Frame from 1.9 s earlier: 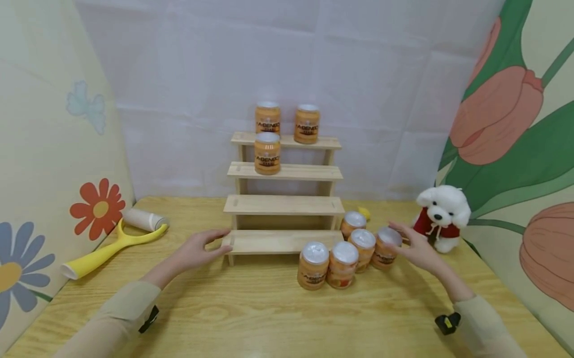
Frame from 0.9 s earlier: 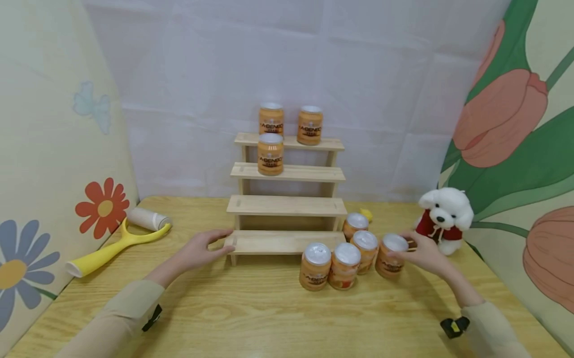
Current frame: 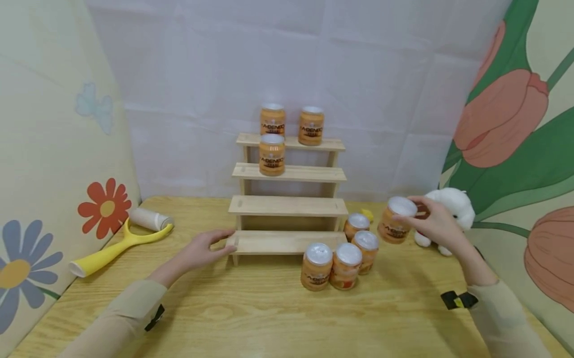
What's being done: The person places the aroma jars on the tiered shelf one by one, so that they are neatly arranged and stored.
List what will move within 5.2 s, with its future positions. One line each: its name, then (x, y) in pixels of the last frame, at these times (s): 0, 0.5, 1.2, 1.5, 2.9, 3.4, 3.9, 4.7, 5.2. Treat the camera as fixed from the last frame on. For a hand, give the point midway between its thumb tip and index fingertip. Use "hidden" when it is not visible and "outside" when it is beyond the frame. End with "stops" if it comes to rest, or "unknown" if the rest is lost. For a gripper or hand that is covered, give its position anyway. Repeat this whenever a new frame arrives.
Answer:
orange aroma jar with silver lid: (396, 220) (373, 197) (342, 172) (330, 168) (318, 160) (314, 158) stops
right hand: (380, 208) (357, 185) (325, 161) (311, 155) (303, 167) (300, 167) (300, 165) (304, 179) (322, 191)

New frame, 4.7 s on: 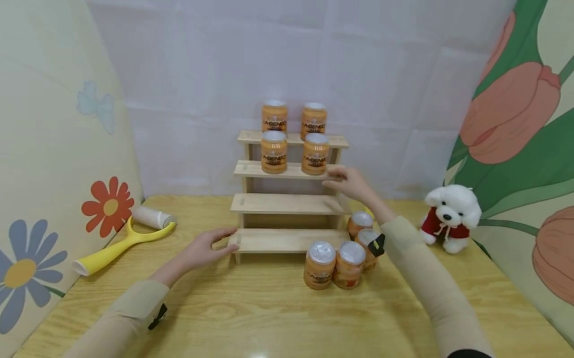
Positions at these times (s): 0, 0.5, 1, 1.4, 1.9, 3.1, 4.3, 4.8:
orange aroma jar with silver lid: (360, 224) (360, 224) (360, 224) (358, 224) (361, 222) (370, 216) (334, 186) (298, 184)
right hand: (306, 176) (325, 189) (338, 209) (340, 215) (343, 212) (352, 204) (319, 171) (282, 169)

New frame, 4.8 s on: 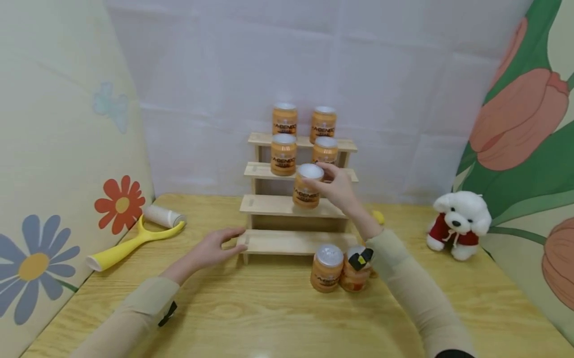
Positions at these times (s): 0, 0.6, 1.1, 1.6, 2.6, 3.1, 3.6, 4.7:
orange aroma jar with silver lid: (308, 186) (293, 192) (286, 190) stops
right hand: (292, 172) (275, 179) (270, 176) (267, 175) (307, 193) (331, 215) (348, 230) (358, 242)

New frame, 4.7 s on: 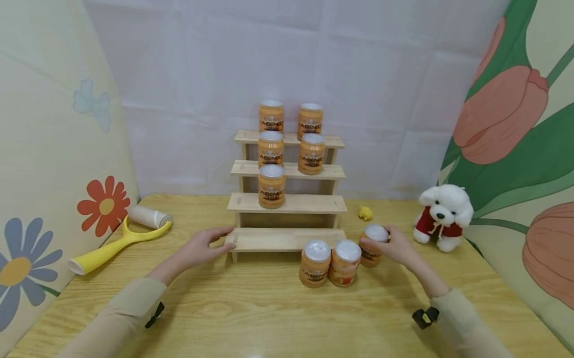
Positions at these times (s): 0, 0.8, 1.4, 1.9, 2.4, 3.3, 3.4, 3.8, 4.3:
orange aroma jar with silver lid: (372, 246) (373, 244) (369, 216) (344, 199) (327, 195) (318, 190) stops
right hand: (346, 238) (353, 228) (351, 200) (327, 184) (308, 180) (302, 181) stops

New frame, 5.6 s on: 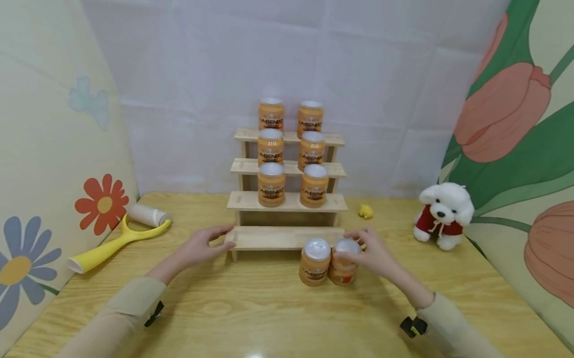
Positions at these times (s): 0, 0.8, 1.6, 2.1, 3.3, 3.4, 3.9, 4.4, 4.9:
orange aroma jar with silver lid: (343, 262) (346, 263) (320, 266) (310, 266) (317, 231) (317, 228) (318, 224) stops
orange aroma jar with silver lid: (314, 263) (314, 263) (290, 264) (280, 265) stops
right hand: (321, 244) (327, 248) (299, 254) (292, 253) (299, 217) (300, 215) (301, 212) (305, 209) (297, 222)

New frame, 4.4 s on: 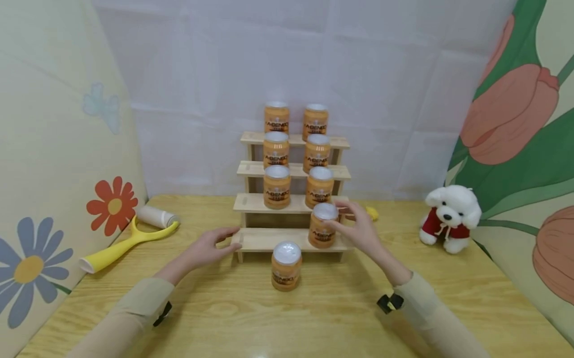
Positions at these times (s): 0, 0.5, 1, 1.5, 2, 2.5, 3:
orange aroma jar with silver lid: (286, 266) (286, 266) (286, 266) (284, 267) (284, 269) (284, 272) (280, 242)
right hand: (310, 211) (303, 224) (276, 242) (263, 254) (263, 258) (263, 259) (259, 230)

